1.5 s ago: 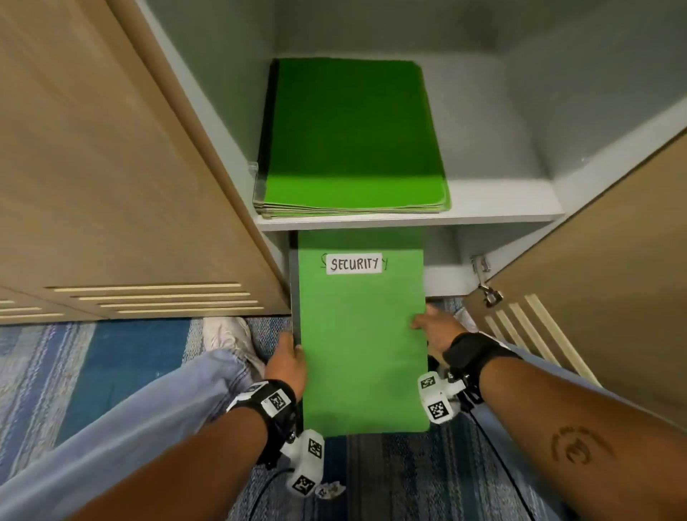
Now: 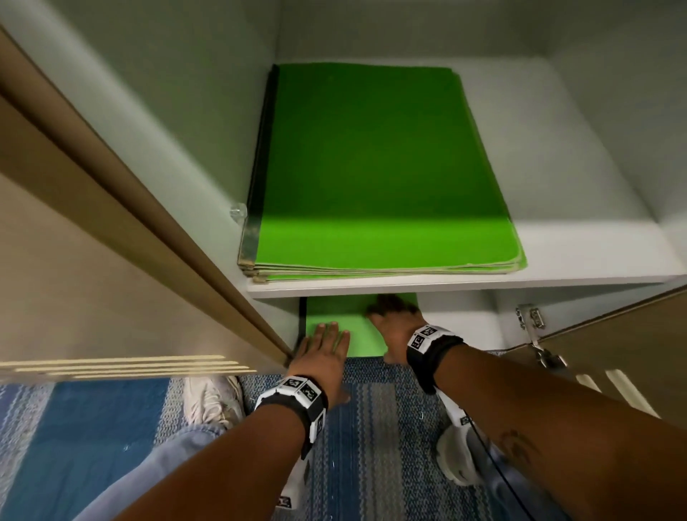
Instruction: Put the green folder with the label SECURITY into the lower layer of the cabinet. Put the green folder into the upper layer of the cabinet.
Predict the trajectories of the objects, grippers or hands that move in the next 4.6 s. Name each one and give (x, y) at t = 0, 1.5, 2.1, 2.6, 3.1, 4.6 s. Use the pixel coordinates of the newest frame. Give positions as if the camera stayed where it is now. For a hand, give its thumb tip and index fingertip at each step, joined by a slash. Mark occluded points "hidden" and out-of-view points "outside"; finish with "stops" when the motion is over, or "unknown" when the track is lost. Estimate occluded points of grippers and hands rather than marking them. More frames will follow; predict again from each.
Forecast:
green folder labeled SECURITY: (349, 317) hidden hidden hidden hidden (373, 331)

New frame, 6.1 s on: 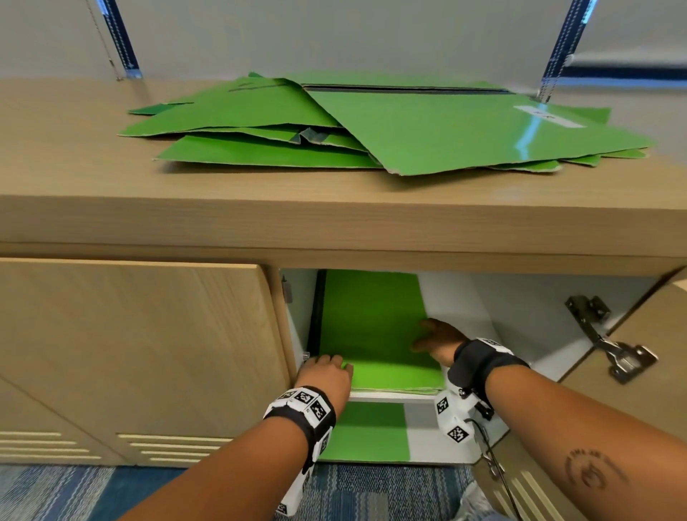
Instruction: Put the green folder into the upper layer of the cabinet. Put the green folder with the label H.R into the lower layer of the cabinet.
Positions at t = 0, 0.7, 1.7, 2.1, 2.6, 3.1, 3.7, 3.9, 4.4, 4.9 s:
green folder labeled H.R: (440, 120) (440, 120) (440, 120) (479, 82) outside outside (407, 255) (386, 352) (379, 433) (371, 471)
left hand: (337, 387)/(344, 363) (388, 328)/(382, 299) (475, 180)/(458, 174) (543, 41)/(469, 79) outside unknown
right hand: (413, 351)/(422, 326) (431, 301)/(431, 309) (553, 128)/(497, 197) (614, 109)/(610, 44) outside unknown

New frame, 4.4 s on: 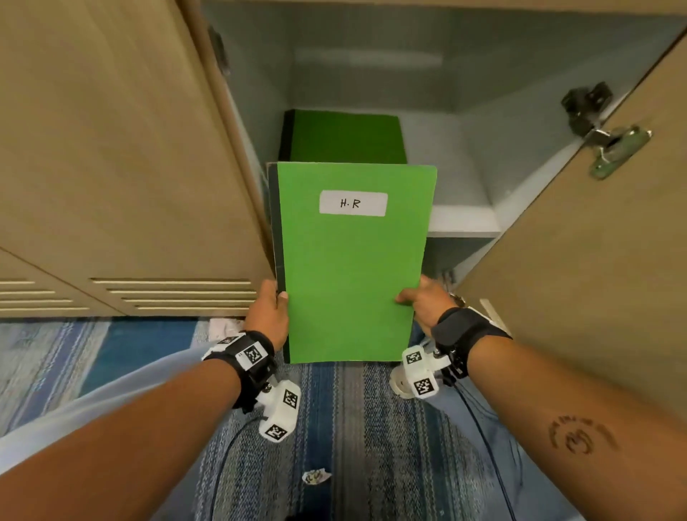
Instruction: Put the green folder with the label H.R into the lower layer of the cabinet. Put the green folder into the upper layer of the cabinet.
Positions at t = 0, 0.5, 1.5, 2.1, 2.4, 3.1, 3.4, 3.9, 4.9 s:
green folder labeled H.R: (350, 263) (346, 308) (339, 287) (338, 277) (338, 276) (347, 281) stops
left hand: (284, 292)/(282, 296) (294, 316)/(290, 319) (329, 324)/(331, 287) (332, 310)/(332, 272) (332, 306)/(331, 271) (342, 245)/(342, 215) (351, 108)/(358, 59) outside unknown
right hand: (398, 303)/(391, 284) (377, 329)/(375, 323) (350, 326)/(349, 284) (354, 307)/(347, 284) (350, 307)/(348, 281) (343, 229)/(344, 226) (348, 95)/(352, 85) outside outside

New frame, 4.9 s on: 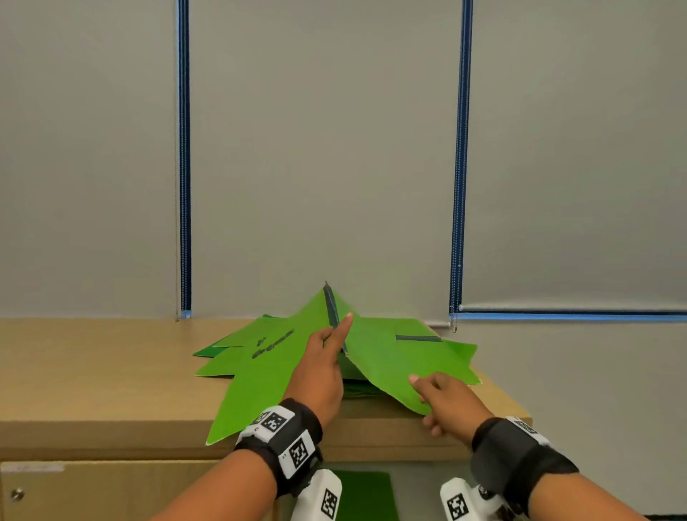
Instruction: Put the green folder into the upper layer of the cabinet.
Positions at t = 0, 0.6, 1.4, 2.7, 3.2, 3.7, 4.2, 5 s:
green folder with black scribble: (333, 352) (347, 324) (365, 281) outside outside outside outside outside
left hand: (324, 364)/(352, 314) (407, 395)/(410, 326) (279, 272)/(280, 274) outside outside outside (352, 506)/(339, 481) (382, 404)/(368, 369)
right hand: (410, 376)/(418, 393) (404, 332)/(395, 335) (430, 297)/(481, 259) outside outside outside (370, 489)/(375, 494) (389, 415)/(389, 422)

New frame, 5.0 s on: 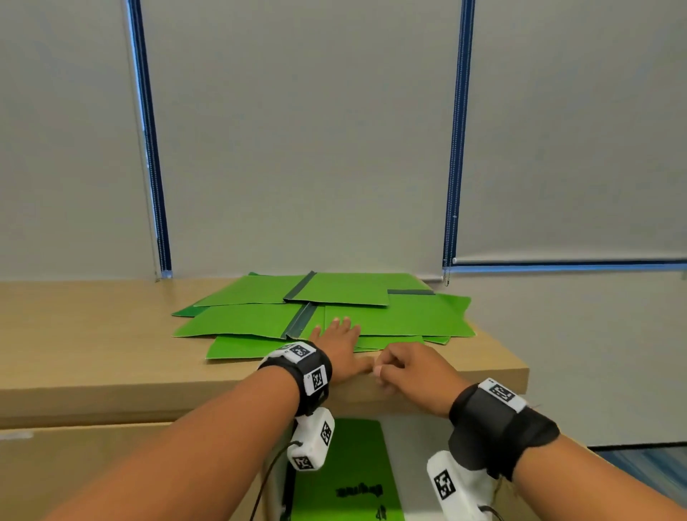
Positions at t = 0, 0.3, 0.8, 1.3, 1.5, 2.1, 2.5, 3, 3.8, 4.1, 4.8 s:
plain green folder: (395, 317) (395, 327) (399, 313) (424, 239) (401, 242) (362, 267) (344, 391) (343, 484) (348, 489) (334, 475) (333, 465)
left hand: (373, 359)/(358, 325) (380, 390)/(359, 350) (387, 339)/(377, 341) (318, 256)/(312, 242) (293, 241)/(283, 228) (270, 280)/(273, 280) (255, 417)/(255, 416) (271, 512)/(270, 507) outside/(339, 517) outside/(328, 504) (328, 512)/(330, 472)
right hand: (379, 371)/(380, 378) (404, 363)/(407, 375) (394, 318)/(405, 328) (457, 275)/(447, 247) (454, 270)/(444, 241) (436, 298)/(439, 272) (420, 423)/(416, 402) (405, 510)/(392, 479) (407, 504)/(399, 472) outside/(370, 490) outside/(361, 489)

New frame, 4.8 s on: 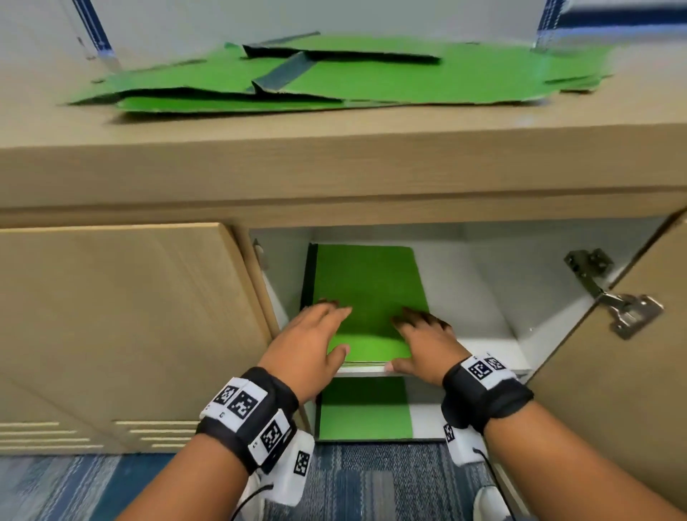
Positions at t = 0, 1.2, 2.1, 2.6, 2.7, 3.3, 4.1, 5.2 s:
plain green folder: (311, 47) (275, 2) (265, 21) (296, 67) (300, 71) outside outside (386, 274)
left hand: (350, 341)/(353, 300) (334, 119)/(311, 107) (325, 120)/(273, 87) (284, 79)/(234, 110) (277, 92)/(239, 94) outside outside (274, 333)/(270, 328)
right hand: (384, 364)/(390, 316) (421, 19)/(454, 38) (391, 151)/(387, 99) (483, 169)/(396, 158) (487, 181)/(401, 157) (467, 64)/(493, 40) outside (458, 325)/(446, 290)

